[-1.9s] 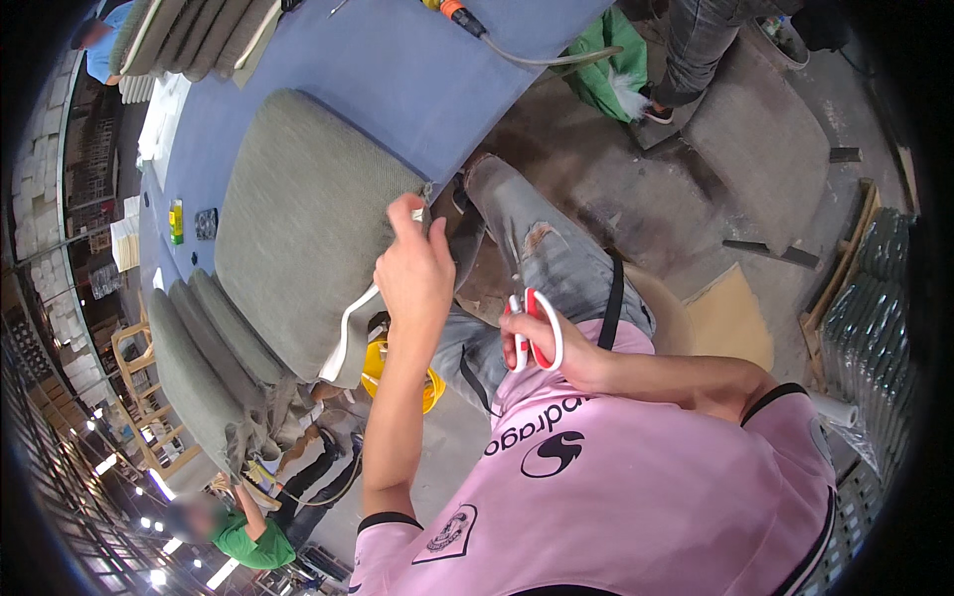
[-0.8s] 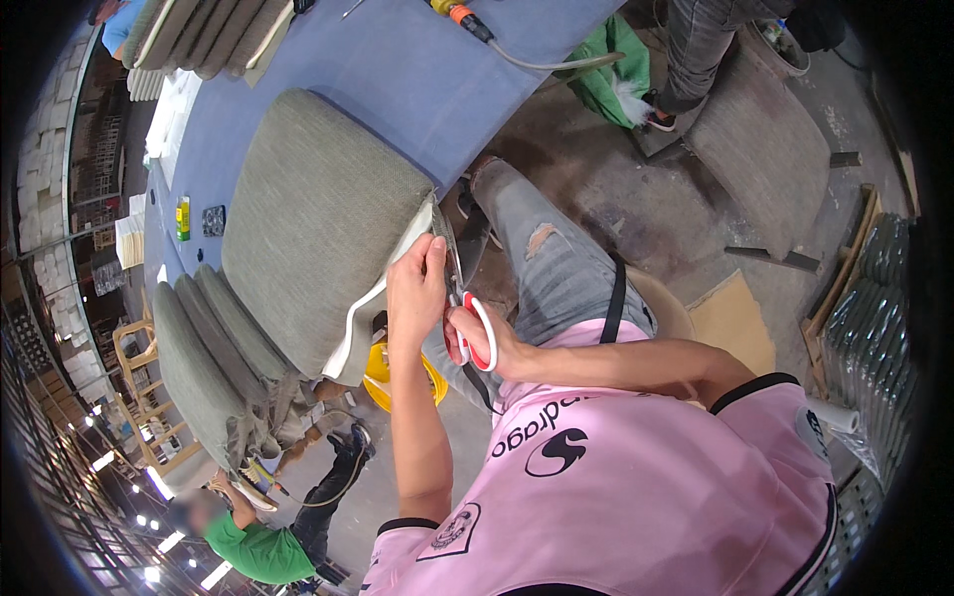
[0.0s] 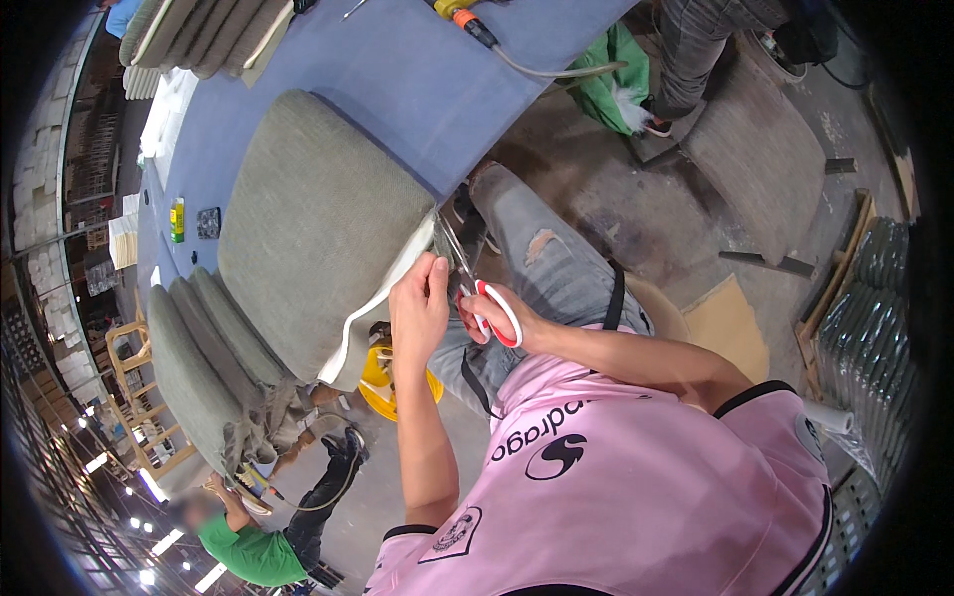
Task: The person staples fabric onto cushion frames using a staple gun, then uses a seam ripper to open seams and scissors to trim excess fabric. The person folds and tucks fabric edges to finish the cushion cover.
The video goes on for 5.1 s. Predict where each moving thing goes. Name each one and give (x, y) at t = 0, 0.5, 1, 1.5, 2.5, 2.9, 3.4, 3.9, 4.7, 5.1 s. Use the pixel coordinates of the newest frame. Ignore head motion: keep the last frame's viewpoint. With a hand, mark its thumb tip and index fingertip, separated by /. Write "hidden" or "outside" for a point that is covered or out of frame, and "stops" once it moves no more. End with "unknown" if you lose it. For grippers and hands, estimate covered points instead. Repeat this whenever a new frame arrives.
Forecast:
grey-green fabric cushion: (317, 228) (317, 228) (316, 228) (323, 246) (217, 333) (180, 244) (226, 184) (241, 178) (235, 206) (239, 203)
red and white scissors: (474, 286) (481, 272) (500, 245) (506, 155) (344, 32) stops
grey fabric scrap: hidden (450, 253) (451, 250) (393, 412) hidden hidden hidden hidden hidden hidden
left hand: (440, 257)/(431, 280) (442, 265)/(432, 290) (446, 267)/(438, 291) (404, 412)/(393, 404) (199, 491)/(193, 476) unknown
right hand: (461, 301)/(469, 319) (476, 288)/(492, 302) (499, 265)/(519, 273) (543, 172)/(553, 150) (277, 387)/(169, 319) (208, 143)/outside (220, 15)/outside (210, 52)/outside (199, 91)/(192, 25) (239, 82)/(220, 22)

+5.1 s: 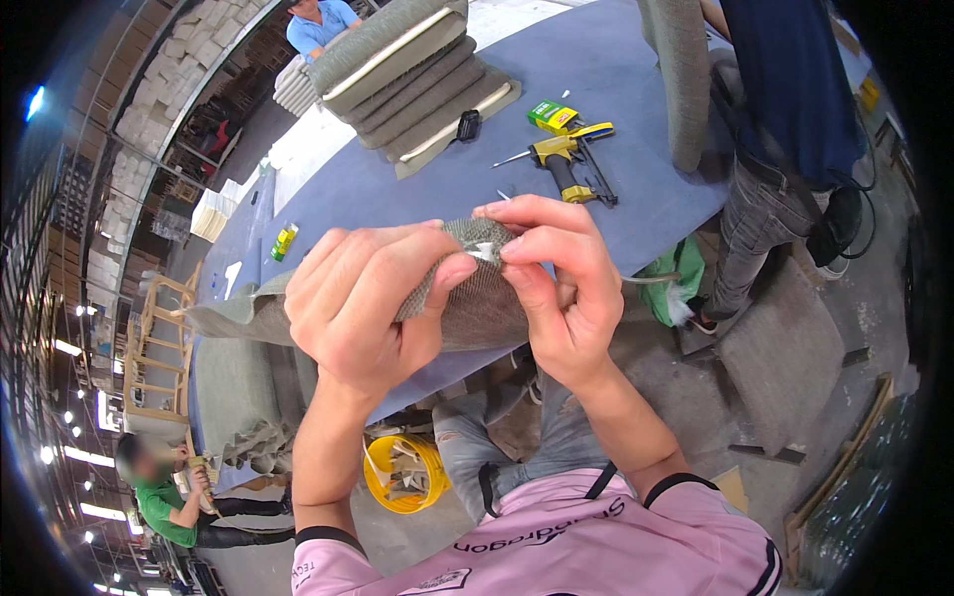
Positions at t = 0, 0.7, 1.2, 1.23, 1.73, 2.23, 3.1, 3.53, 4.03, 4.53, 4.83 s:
grey-green fabric cushion: (440, 298) (451, 307) (449, 302) (448, 303) (443, 315) (317, 329) (312, 344) (295, 346) (278, 365) (349, 361) (279, 318)
right hand: (497, 266)/(505, 243) (477, 254)/(487, 245) (476, 273)/(501, 244) (474, 273)/(498, 244) (478, 272)/(491, 250) (529, 256)/(526, 212) (547, 296)/(550, 201) (583, 305)/(592, 220) (566, 342)/(599, 249) (593, 272)/(597, 195) (582, 255)/(590, 222)

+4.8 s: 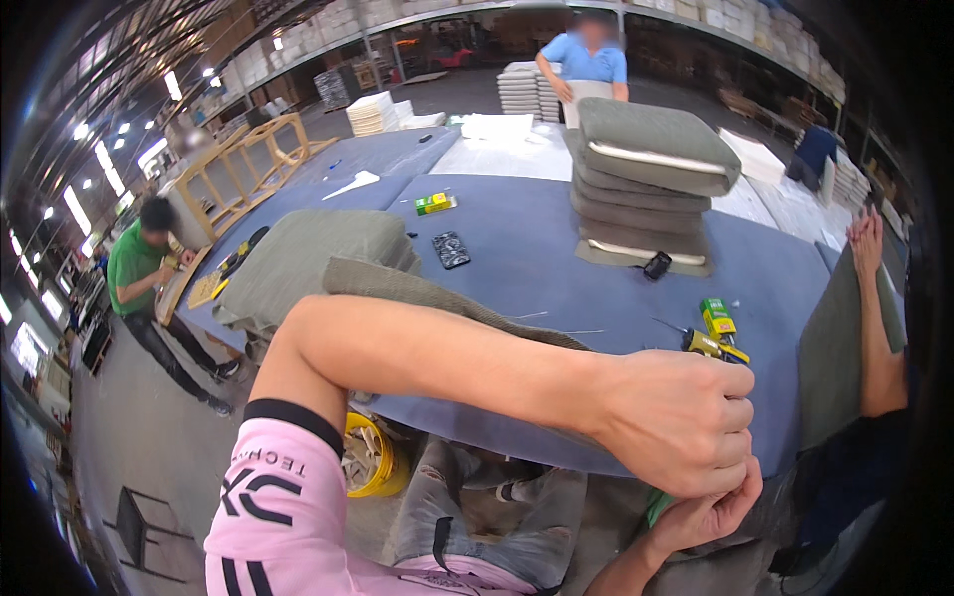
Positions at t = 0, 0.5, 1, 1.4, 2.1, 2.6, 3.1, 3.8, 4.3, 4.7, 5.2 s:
grey-green fabric cushion: (477, 320) (688, 412) (694, 419) (696, 438) (686, 405) (704, 391) (714, 386) (701, 403) (691, 427) (703, 436) (677, 418)
left hand: (701, 464)/(702, 447) (701, 456)/(702, 429) (695, 453)/(694, 427) (708, 430)/(697, 417) (721, 379)/(684, 383) (710, 413)/(694, 403) (725, 402)/(699, 393) (710, 447)/(690, 430) (703, 474)/(683, 458) (714, 446)/(687, 438) (726, 381)/(690, 383)
right hand: (724, 474)/(736, 454) (683, 448)/(710, 438) (698, 467)/(713, 451) (714, 458)/(719, 437) (730, 432)/(744, 406) (713, 428)/(727, 415) (709, 421)/(739, 410) (701, 454)/(723, 432) (698, 470)/(708, 455) (706, 469)/(711, 462) (728, 426)/(749, 402)

